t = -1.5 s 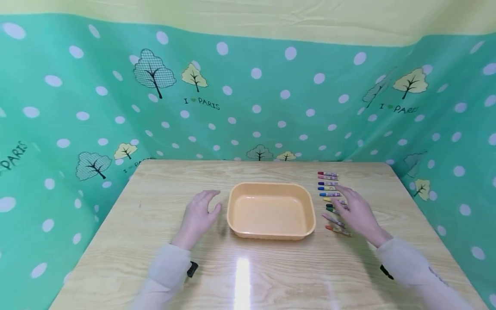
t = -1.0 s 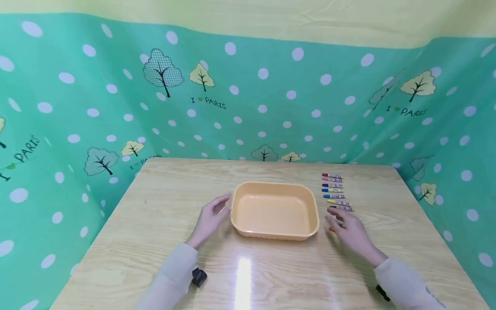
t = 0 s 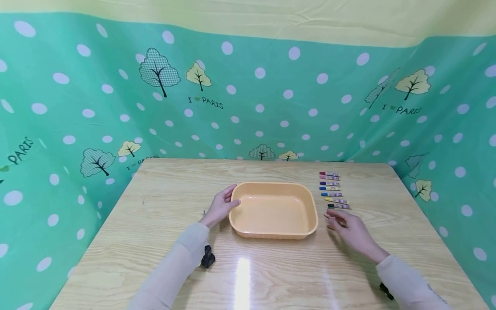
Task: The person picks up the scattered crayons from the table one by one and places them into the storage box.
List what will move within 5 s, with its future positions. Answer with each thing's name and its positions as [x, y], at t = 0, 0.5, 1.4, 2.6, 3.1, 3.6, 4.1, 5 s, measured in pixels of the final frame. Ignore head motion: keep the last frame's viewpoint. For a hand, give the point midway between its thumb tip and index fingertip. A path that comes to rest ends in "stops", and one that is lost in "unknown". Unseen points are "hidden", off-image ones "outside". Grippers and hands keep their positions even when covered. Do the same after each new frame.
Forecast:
red crayon: [329, 173] [329, 173] [329, 173] [329, 169] [326, 167] [300, 176] [272, 188] [270, 203]
right hand: [328, 217] [342, 198] [329, 173] [328, 172] [326, 167] [299, 176] [270, 189] [267, 202]

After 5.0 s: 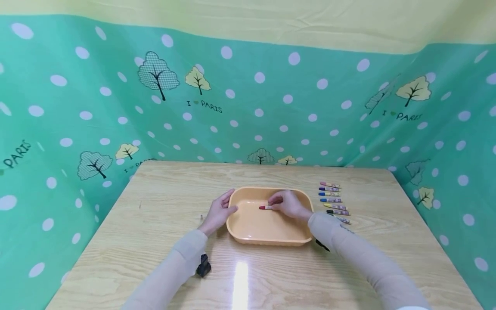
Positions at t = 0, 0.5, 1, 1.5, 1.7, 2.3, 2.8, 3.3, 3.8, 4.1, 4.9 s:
pink crayon: [329, 184] [329, 184] [329, 184] [329, 184] [329, 184] [329, 184] [330, 185] [332, 178] [310, 179] [294, 184] [270, 203]
right hand: [266, 207] [268, 202] [294, 180] [331, 175] [332, 179] [329, 185] [330, 185] [326, 175] [307, 178] [293, 184] [269, 205]

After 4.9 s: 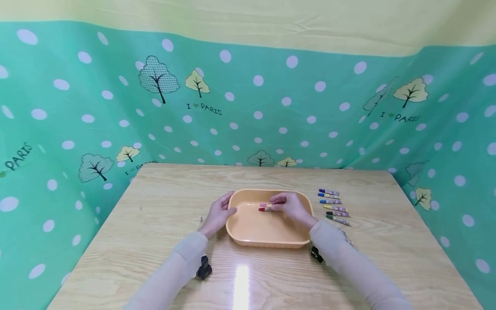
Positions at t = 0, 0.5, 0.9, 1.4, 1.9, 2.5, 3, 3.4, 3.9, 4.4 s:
pink crayon: [270, 205] [271, 209] [270, 214] stops
right hand: [268, 207] [267, 210] [266, 210] [265, 207] [275, 193] [324, 183] [331, 187] stops

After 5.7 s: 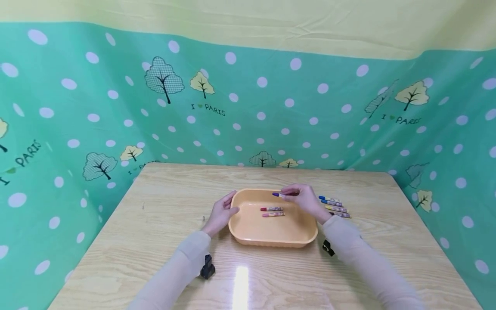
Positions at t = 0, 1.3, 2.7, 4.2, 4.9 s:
dark indigo crayon: [282, 195] [274, 211] stops
right hand: [280, 196] [271, 209] [327, 187] [327, 199] [329, 197]

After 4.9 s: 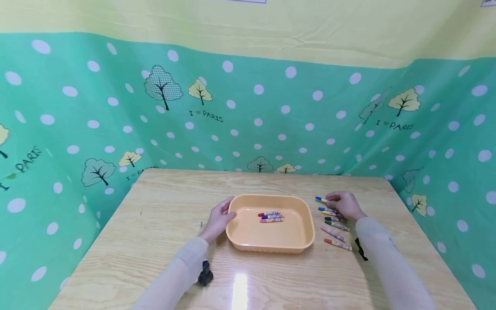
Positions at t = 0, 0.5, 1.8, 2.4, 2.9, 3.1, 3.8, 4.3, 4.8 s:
blue crayon with yellow wrapper: [325, 201] [312, 191] [272, 207] [270, 211] stops
right hand: [325, 201] [313, 192] [269, 209] [268, 210] [267, 213] [267, 213] [284, 198] [321, 195] [326, 204]

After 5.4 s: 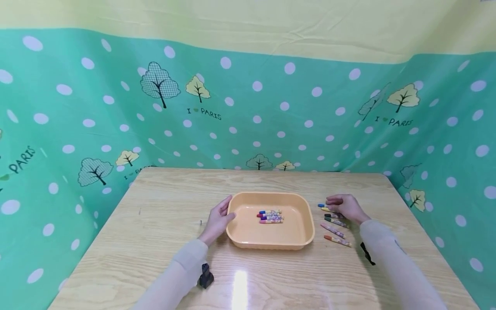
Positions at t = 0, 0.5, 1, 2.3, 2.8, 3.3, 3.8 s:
lighter blue crayon: [328, 206] [328, 207] [328, 204] [312, 192] [284, 198] [273, 206] [271, 207]
right hand: [327, 204] [326, 205] [327, 204] [310, 192] [282, 198] [268, 207] [267, 208]

